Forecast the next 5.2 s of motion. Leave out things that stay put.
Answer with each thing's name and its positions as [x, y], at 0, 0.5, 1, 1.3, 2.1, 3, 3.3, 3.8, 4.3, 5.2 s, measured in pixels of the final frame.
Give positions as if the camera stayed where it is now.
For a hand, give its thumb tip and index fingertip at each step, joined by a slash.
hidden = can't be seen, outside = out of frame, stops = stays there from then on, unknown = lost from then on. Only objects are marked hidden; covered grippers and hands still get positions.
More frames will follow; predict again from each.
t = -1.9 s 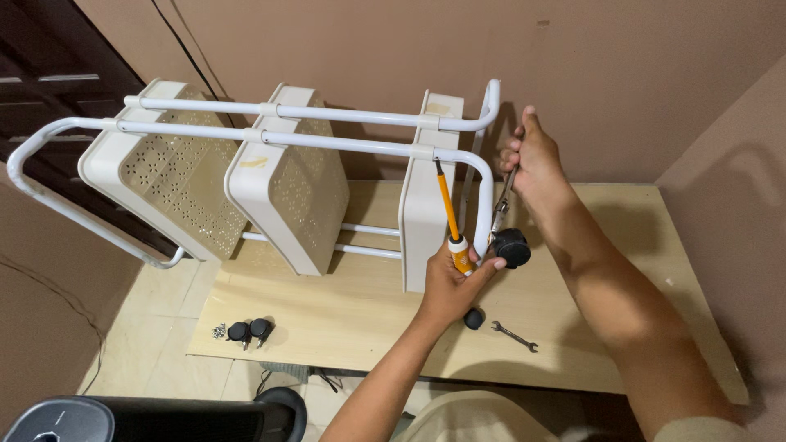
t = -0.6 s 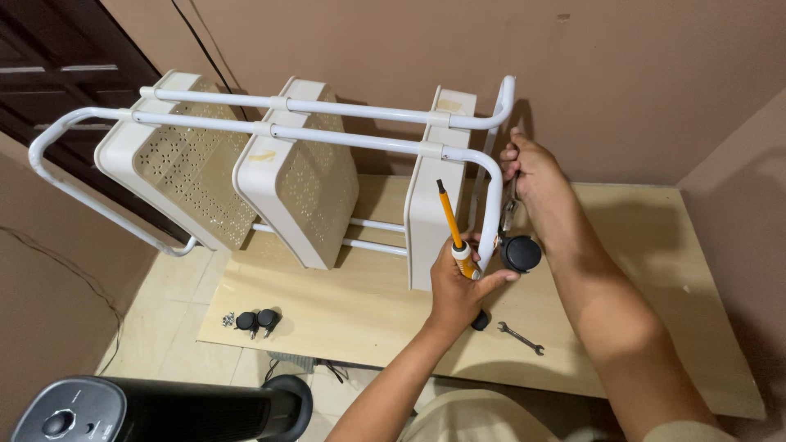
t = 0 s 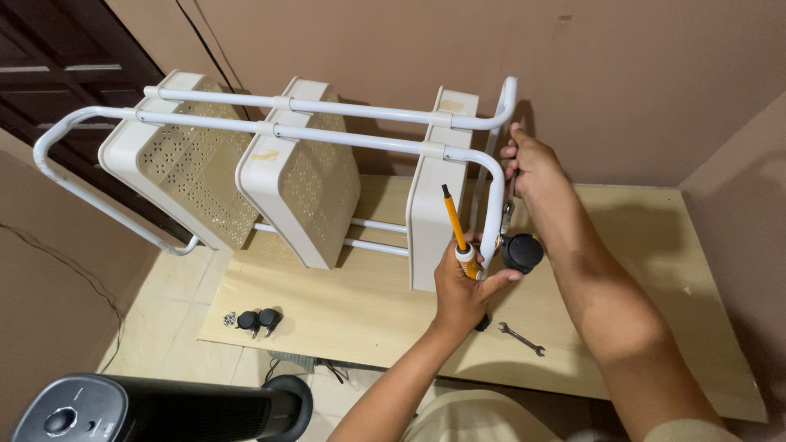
metal adjustable wrench: [512, 187] [516, 181] [520, 176] [528, 178] [521, 171] stops
orange and white screwdriver: [462, 243] [461, 243] [465, 246] [467, 247] [472, 247] [476, 334] [478, 335] [482, 337] stops
left hand: [521, 276]/[481, 241] [519, 276]/[480, 241] [517, 277]/[481, 244] [518, 278]/[484, 245] [521, 276]/[486, 241] [467, 373]/[486, 369] [468, 367]/[492, 371] [479, 369]/[497, 362] [483, 364]/[491, 357] [494, 363]/[496, 358]
right hand: [516, 125]/[513, 141] [528, 114]/[523, 135] [530, 110]/[520, 129] [543, 122]/[533, 141] [531, 110]/[524, 131] stops

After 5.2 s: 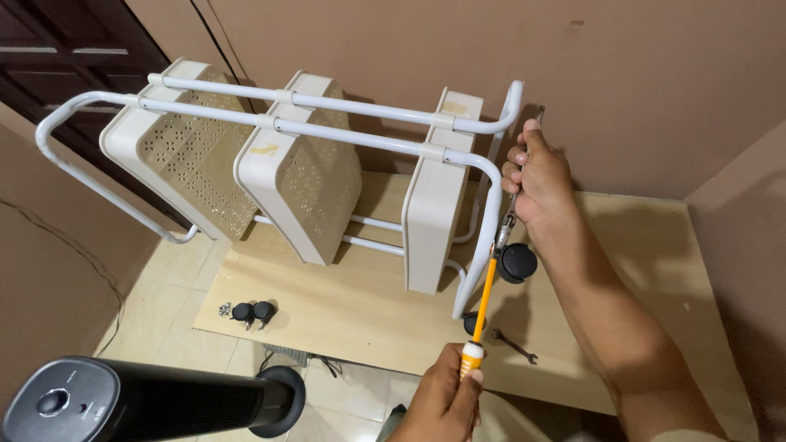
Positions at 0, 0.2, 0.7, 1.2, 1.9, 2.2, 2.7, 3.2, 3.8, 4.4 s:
metal adjustable wrench: [521, 178] [519, 175] [516, 173] [521, 175] [516, 179] [517, 175] [525, 189] [531, 211] [531, 222] [532, 224]
orange and white screwdriver: [475, 341] [474, 341] [475, 343] [475, 340] [466, 330] [469, 325] [471, 313] [475, 304] stops
black caster wheel: [517, 263] [517, 263] [517, 263] [516, 263] [503, 263] [506, 263] [499, 261] stops
left hand: [479, 370]/[481, 366] [479, 372]/[483, 364] [481, 371]/[485, 361] [478, 368]/[479, 358] [463, 355]/[467, 340] [468, 348]/[470, 333] [470, 334]/[470, 319] [477, 319]/[474, 304] [483, 309]/[475, 273] [484, 310]/[458, 279]
right hand: [534, 121]/[523, 141] [533, 117]/[523, 138] [527, 114]/[516, 136] [536, 114]/[524, 143] [535, 128]/[519, 148] [534, 116]/[520, 139] [546, 159]/[535, 172] [549, 201]/[538, 200] [551, 225]/[540, 216] [555, 222]/[543, 212]

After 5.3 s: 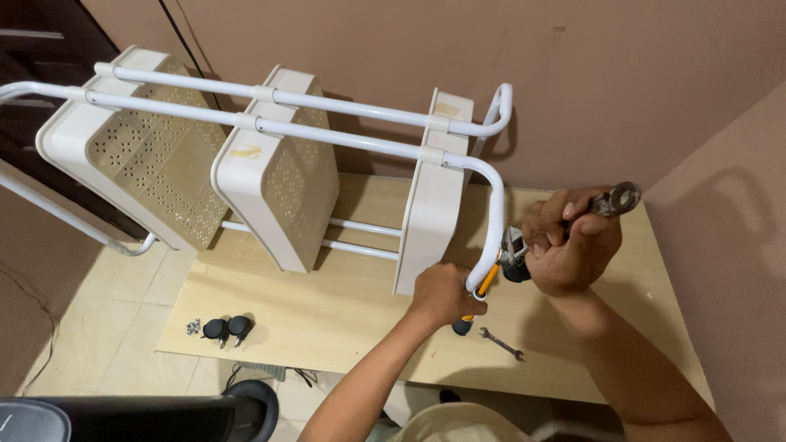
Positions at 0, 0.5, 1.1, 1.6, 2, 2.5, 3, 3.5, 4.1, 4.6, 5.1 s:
metal adjustable wrench: [565, 225] [564, 244] [567, 281] [554, 314] [547, 325] [549, 325] [537, 335] [506, 333] [548, 332] [581, 255] [562, 175]
orange and white screwdriver: [479, 295] [485, 282] hidden hidden hidden hidden hidden hidden [480, 231] [471, 253] [465, 266]
black caster wheel: [516, 268] [515, 272] [522, 263] [527, 256] [528, 255] [530, 256] [530, 262] [523, 247] [524, 247] [524, 251] [525, 256]
left hand: [481, 311]/[474, 294] [490, 297]/[492, 271] [477, 290]/[490, 284] [474, 252]/[499, 253] [487, 247]/[492, 242] [478, 243]/[492, 243] [487, 238]/[489, 243] [486, 204]/[494, 206] [477, 222]/[485, 245] [464, 257]/[482, 262] [484, 279]/[472, 264]
right hand: [596, 222]/[572, 211] [587, 257]/[570, 238] [599, 328]/[573, 287] [581, 379]/[555, 333] [566, 410]/[550, 349] [565, 393]/[550, 345] [537, 367]/[531, 352] [488, 368]/[495, 362] [565, 376]/[546, 356] [597, 240]/[585, 259] [611, 107]/[573, 143]

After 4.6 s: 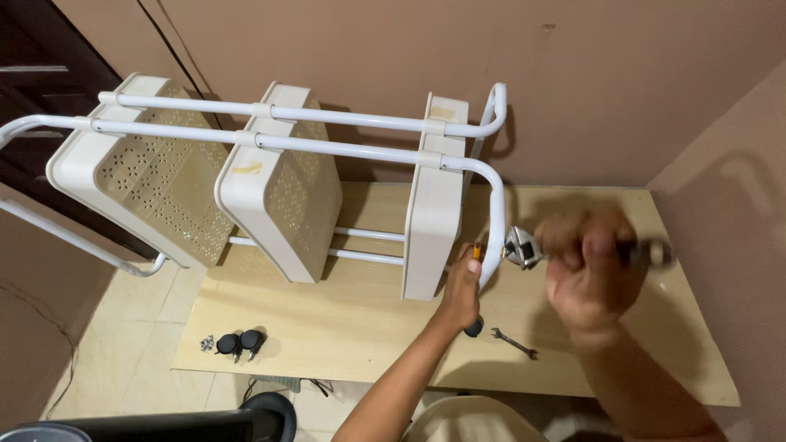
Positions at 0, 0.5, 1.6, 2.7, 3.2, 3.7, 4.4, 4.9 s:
metal adjustable wrench: [586, 250] [563, 171] [576, 163] [569, 159] [547, 170] [525, 174] [521, 179] [525, 186]
orange and white screwdriver: [476, 253] [471, 267] [532, 314] [542, 314] [525, 324] [515, 322] stops
black caster wheel: [530, 249] [531, 255] [533, 255] [539, 264] [534, 270] stops
left hand: [469, 258]/[488, 262] [490, 279]/[478, 264] [563, 299]/[521, 246] [539, 265]/[536, 273] [536, 284]/[531, 274] [532, 286]/[523, 269] [528, 286]/[512, 259] [536, 287]/[520, 261]
right hand: [602, 235]/[591, 254] [607, 100]/[572, 139] [639, 83]/[595, 124] [618, 80]/[582, 123] [589, 92]/[560, 133] [551, 96]/[534, 135] [538, 114]/[528, 142] [547, 131]/[532, 147]

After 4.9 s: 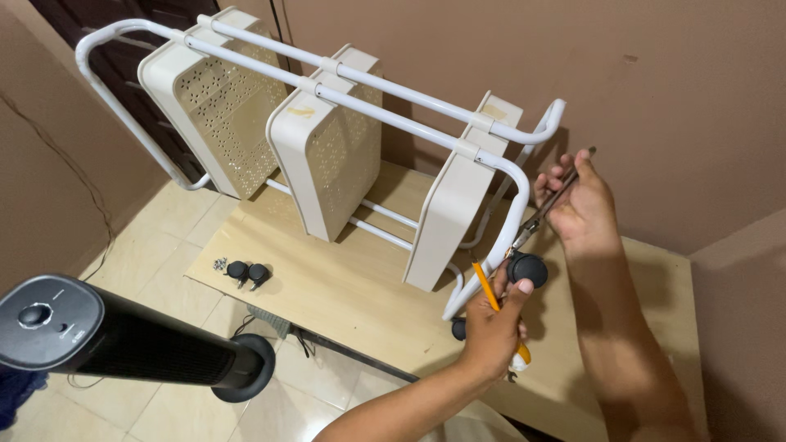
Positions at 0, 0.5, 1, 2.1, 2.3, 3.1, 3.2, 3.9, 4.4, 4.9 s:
metal adjustable wrench: [551, 200] [554, 206] [554, 199] [553, 187] [554, 190] [554, 187] stops
orange and white screwdriver: [497, 311] [507, 311] [516, 312] [512, 300] [513, 304] [498, 325] [495, 332] [493, 338] [499, 337] [491, 331]
left hand: [527, 284]/[521, 262] [535, 285]/[523, 260] [538, 287]/[520, 259] [540, 286]/[542, 286] [540, 288]/[542, 286] [502, 328]/[513, 304] [500, 336]/[510, 303] [501, 329]/[514, 292] [514, 332]/[521, 294] [520, 317]/[518, 294]
right hand: [588, 152]/[568, 164] [591, 156]/[577, 167] [590, 142]/[575, 156] [586, 130]/[570, 149] [583, 132]/[564, 142] [575, 131]/[562, 133] [575, 131]/[561, 134] [573, 134]/[560, 138] [573, 134]/[559, 137] [574, 133]/[568, 130]

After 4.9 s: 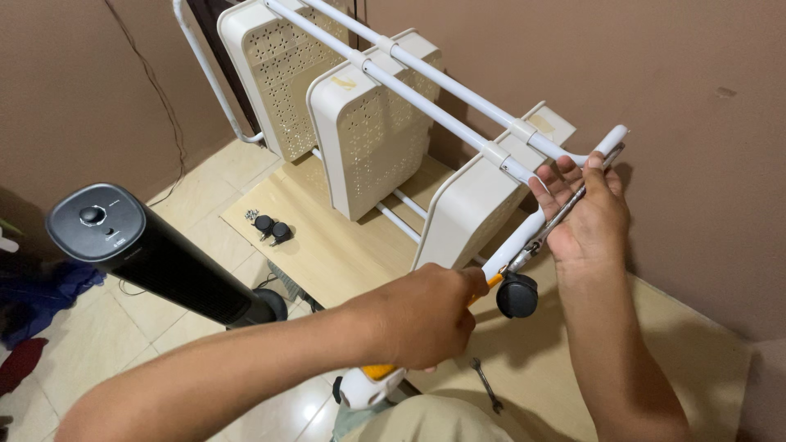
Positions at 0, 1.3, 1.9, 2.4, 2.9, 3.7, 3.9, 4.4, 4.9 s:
metal adjustable wrench: [565, 209] [569, 210] [558, 217] [552, 217] [555, 238] [543, 246] [555, 237] [643, 270] [632, 344]
orange and white screwdriver: [430, 331] [433, 324] [421, 328] [400, 325] [446, 288] [443, 276] [432, 294] [447, 308] [439, 309]
left hand: [459, 325]/[473, 305] [452, 322]/[470, 300] [446, 321]/[463, 290] [425, 320]/[428, 295] [475, 288]/[478, 263] [475, 279]/[472, 248] [485, 308]/[460, 265] [497, 321]/[473, 280] [491, 329]/[467, 284]
right hand: [597, 158]/[594, 155] [607, 161]/[590, 167] [591, 166]/[575, 169] [584, 168]/[566, 171] [587, 196]/[587, 194] [565, 209]/[562, 214] [588, 201]/[590, 200] [690, 253]/[708, 243] [699, 336]/[696, 322]

